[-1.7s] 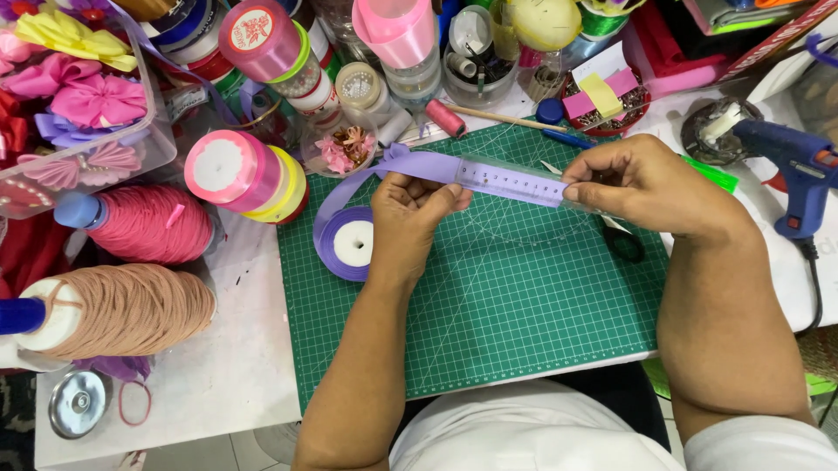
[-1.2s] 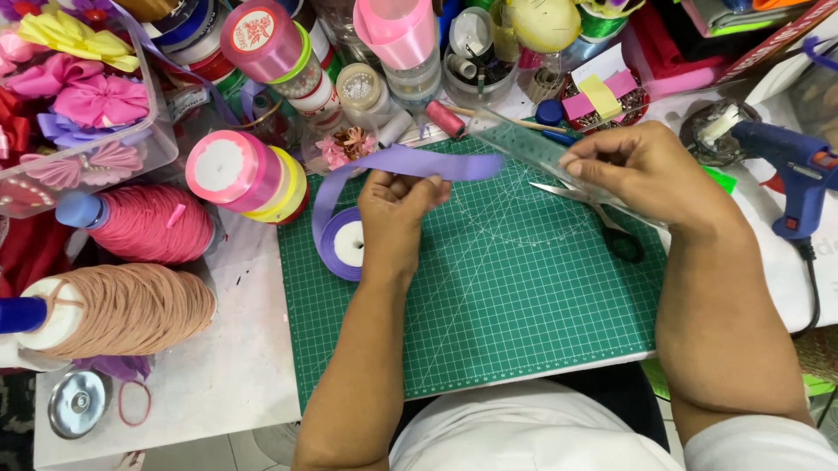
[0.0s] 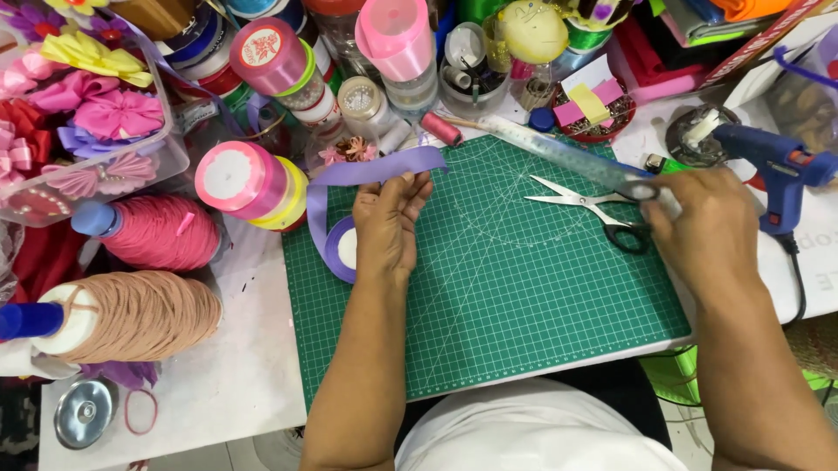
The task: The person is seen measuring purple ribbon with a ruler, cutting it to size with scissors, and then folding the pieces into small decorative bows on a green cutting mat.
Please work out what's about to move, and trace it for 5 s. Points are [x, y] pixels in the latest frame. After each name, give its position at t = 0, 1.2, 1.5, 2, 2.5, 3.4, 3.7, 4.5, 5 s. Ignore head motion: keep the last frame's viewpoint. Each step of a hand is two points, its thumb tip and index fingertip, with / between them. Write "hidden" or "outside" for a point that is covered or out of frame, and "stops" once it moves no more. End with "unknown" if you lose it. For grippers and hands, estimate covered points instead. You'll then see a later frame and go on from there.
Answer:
clear plastic ruler: [576, 161] [597, 171] stops
black-handled scissors: [589, 204] [567, 223] [539, 243] [485, 256] [486, 257] [494, 258] [493, 264] [491, 256] [487, 244]
purple ribbon on a roll: [386, 166] [370, 161] [407, 176] [415, 187] [415, 187] [420, 164] [415, 168] [415, 189] [418, 196]
left hand: [409, 174]/[388, 177] [389, 168]/[368, 151] [430, 178]/[410, 159] [443, 186]/[423, 167] [449, 185]/[427, 166] [444, 179]/[427, 173] [436, 171]/[427, 179] [453, 183]/[430, 168] [465, 187]/[439, 173]
right hand: [646, 203]/[654, 185] [609, 254]/[622, 218] [554, 285]/[561, 275] [497, 302]/[504, 306] [498, 300]/[508, 306] [499, 292]/[513, 303] [499, 299]/[514, 307] [499, 295]/[511, 305] [495, 285]/[505, 301]

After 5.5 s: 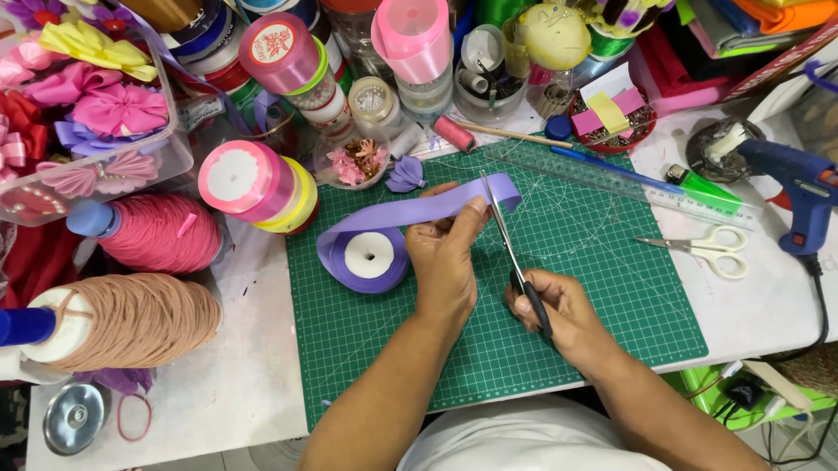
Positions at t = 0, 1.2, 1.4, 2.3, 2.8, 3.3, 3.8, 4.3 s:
black-handled scissors: [513, 262] [511, 261] [511, 261] [550, 285] stops
purple ribbon on a roll: [432, 207] [432, 206] [432, 206] [389, 171] [418, 165] [376, 274] [443, 150] [470, 214]
short purple ribbon piece: hidden hidden hidden [489, 193] [529, 150] [631, 38] outside [538, 183]
left hand: [486, 198]/[460, 182] [483, 198]/[457, 183] [483, 199]/[458, 184] [414, 182]/[376, 172] [435, 190]/[434, 165] [339, 115]/[316, 159] [466, 187]/[462, 173] [481, 110]/[452, 96]
right hand: [509, 296]/[513, 312] [503, 299]/[518, 317] [503, 299]/[517, 317] [524, 221]/[521, 203] [478, 183]/[476, 183] [600, 40]/[642, 22] outside/[790, 5] [514, 189]/[551, 174]

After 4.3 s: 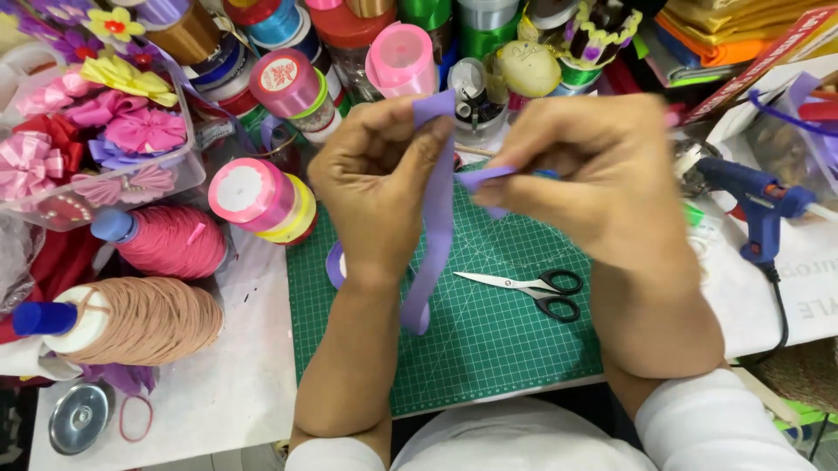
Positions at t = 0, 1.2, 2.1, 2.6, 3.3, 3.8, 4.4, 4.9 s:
purple ribbon on a roll: [439, 209] [434, 233] [447, 222] [448, 221] [450, 215] [452, 228] [454, 229] [453, 243]
short purple ribbon piece: [486, 179] [454, 147] [486, 115] [492, 95] [509, 91] [515, 90] [510, 89] [506, 101]
left hand: [445, 124]/[421, 113] [452, 115]/[441, 111] [468, 137]/[470, 128] [482, 149]/[472, 131] [459, 145]/[467, 119] [488, 178]/[475, 118] [488, 162]/[475, 117] [480, 169]/[443, 94]
right hand: [470, 186]/[500, 174] [460, 110]/[458, 99] [502, 73]/[502, 76] [509, 68]/[513, 68] [538, 40]/[536, 46] [548, 34]/[543, 37] [537, 43]/[537, 46] [532, 50]/[528, 53]

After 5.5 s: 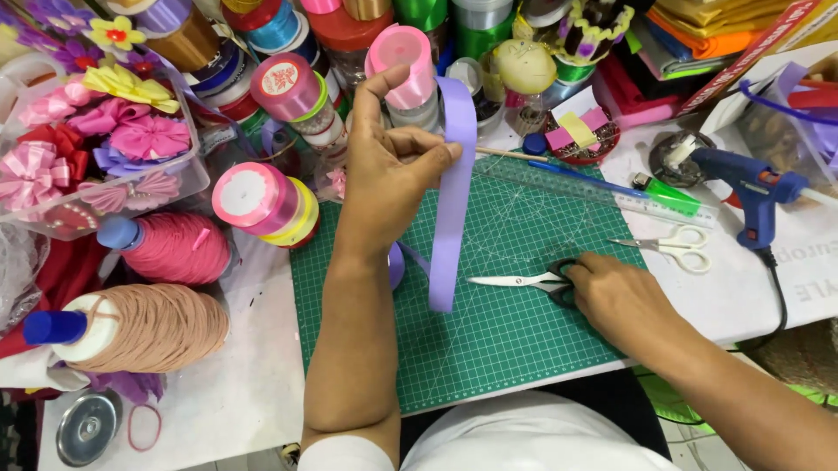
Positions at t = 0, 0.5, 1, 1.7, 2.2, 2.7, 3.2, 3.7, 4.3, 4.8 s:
black-handled scissors: [540, 280] [575, 269] [604, 269] [599, 262] [601, 261] [599, 259] [599, 258] [599, 257] [589, 251] [596, 257]
purple ribbon on a roll: [449, 229] [471, 237] [494, 246] [496, 249] [498, 248] [498, 247] [498, 247] [484, 243] [481, 233] [501, 245]
short purple ribbon piece: [460, 118] [503, 147] [535, 168] [539, 176] [539, 178] [539, 177] [541, 177] [539, 176] [518, 156] [541, 173]
left hand: [458, 146]/[413, 74] [491, 173]/[465, 93] [523, 198]/[508, 118] [526, 201]/[519, 125] [527, 202]/[521, 127] [527, 199]/[518, 125] [526, 198]/[518, 125] [522, 197]/[516, 126] [508, 178]/[493, 110] [531, 194]/[520, 125]
right hand: [581, 290]/[576, 280] [598, 292]/[592, 288] [618, 305]/[621, 296] [612, 294]/[614, 290] [611, 296]/[618, 290] [612, 293]/[618, 289] [612, 290]/[626, 290] [618, 279]/[634, 288] [599, 284]/[607, 280] [612, 286]/[610, 283]

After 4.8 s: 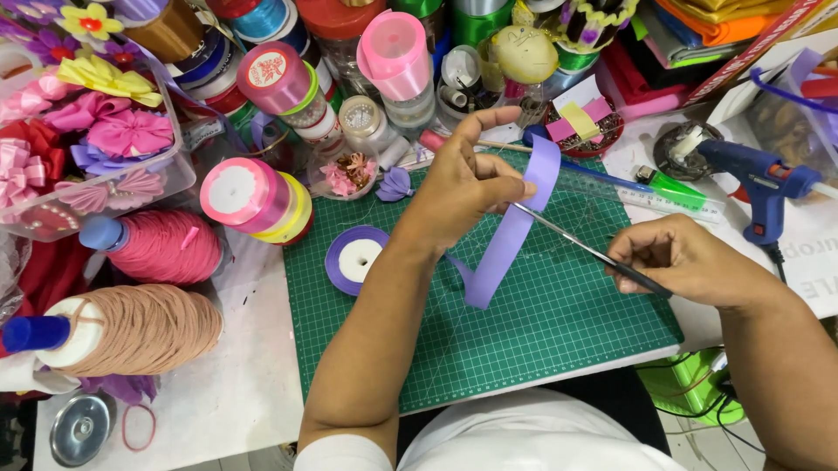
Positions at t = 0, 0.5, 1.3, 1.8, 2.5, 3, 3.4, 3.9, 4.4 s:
black-handled scissors: [600, 255] [605, 254] [619, 257] [614, 255] [609, 253] [574, 230] [575, 216] stops
purple ribbon on a roll: [501, 250] [506, 252] [507, 254] [509, 252] [495, 254] [476, 290] [476, 290] [490, 243] [474, 236]
short purple ribbon piece: [543, 167] [549, 173] [556, 178] [555, 177] [549, 177] [513, 145] [434, 98] [342, 118] [428, 144]
left hand: [533, 190]/[522, 117] [536, 194]/[527, 121] [540, 200]/[537, 124] [542, 199]/[536, 123] [538, 197]/[531, 123] [504, 171]/[481, 98] [440, 118]/[375, 56] [366, 145]/[328, 115] [446, 187]/[419, 149]
right hand: [615, 284]/[613, 280] [618, 287]/[620, 281] [635, 289]/[635, 286] [629, 288]/[634, 281] [625, 284]/[635, 283] [594, 250]/[598, 230] [437, 377]/[409, 316] [440, 189]/[427, 183] [460, 188]/[464, 187]

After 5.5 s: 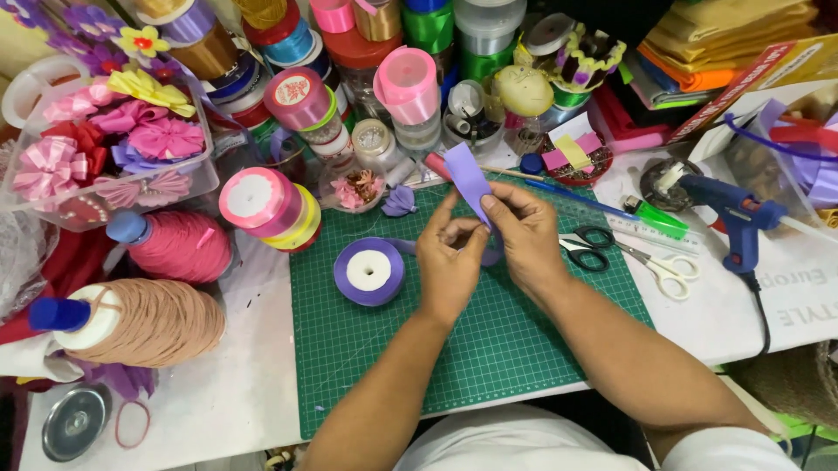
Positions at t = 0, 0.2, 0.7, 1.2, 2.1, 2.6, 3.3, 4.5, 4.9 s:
black-handled scissors: [574, 245] [574, 245] [574, 245] [574, 245] [574, 245] [574, 245] [574, 245] [574, 245] [555, 235]
purple ribbon on a roll: [492, 249] [489, 249] [456, 254] [453, 254] [458, 250] [458, 249] [454, 246] [433, 271] [457, 266]
short purple ribbon piece: [469, 181] [468, 181] [458, 191] [449, 198] [448, 200] [448, 199] [432, 196] [445, 262] [470, 258]
left hand: [486, 228]/[459, 186] [487, 227]/[461, 186] [446, 200]/[438, 180] [450, 201]/[436, 184] [445, 200]/[433, 185] [446, 201]/[433, 184] [425, 196]/[419, 187] [457, 247]/[446, 197] [478, 255]/[457, 195]
right hand: [478, 196]/[475, 185] [478, 197]/[476, 183] [471, 206]/[467, 192] [462, 210]/[456, 198] [460, 210]/[459, 207] [458, 213]/[459, 207] [457, 223]/[456, 217] [458, 238]/[459, 240] [548, 244]/[540, 225]

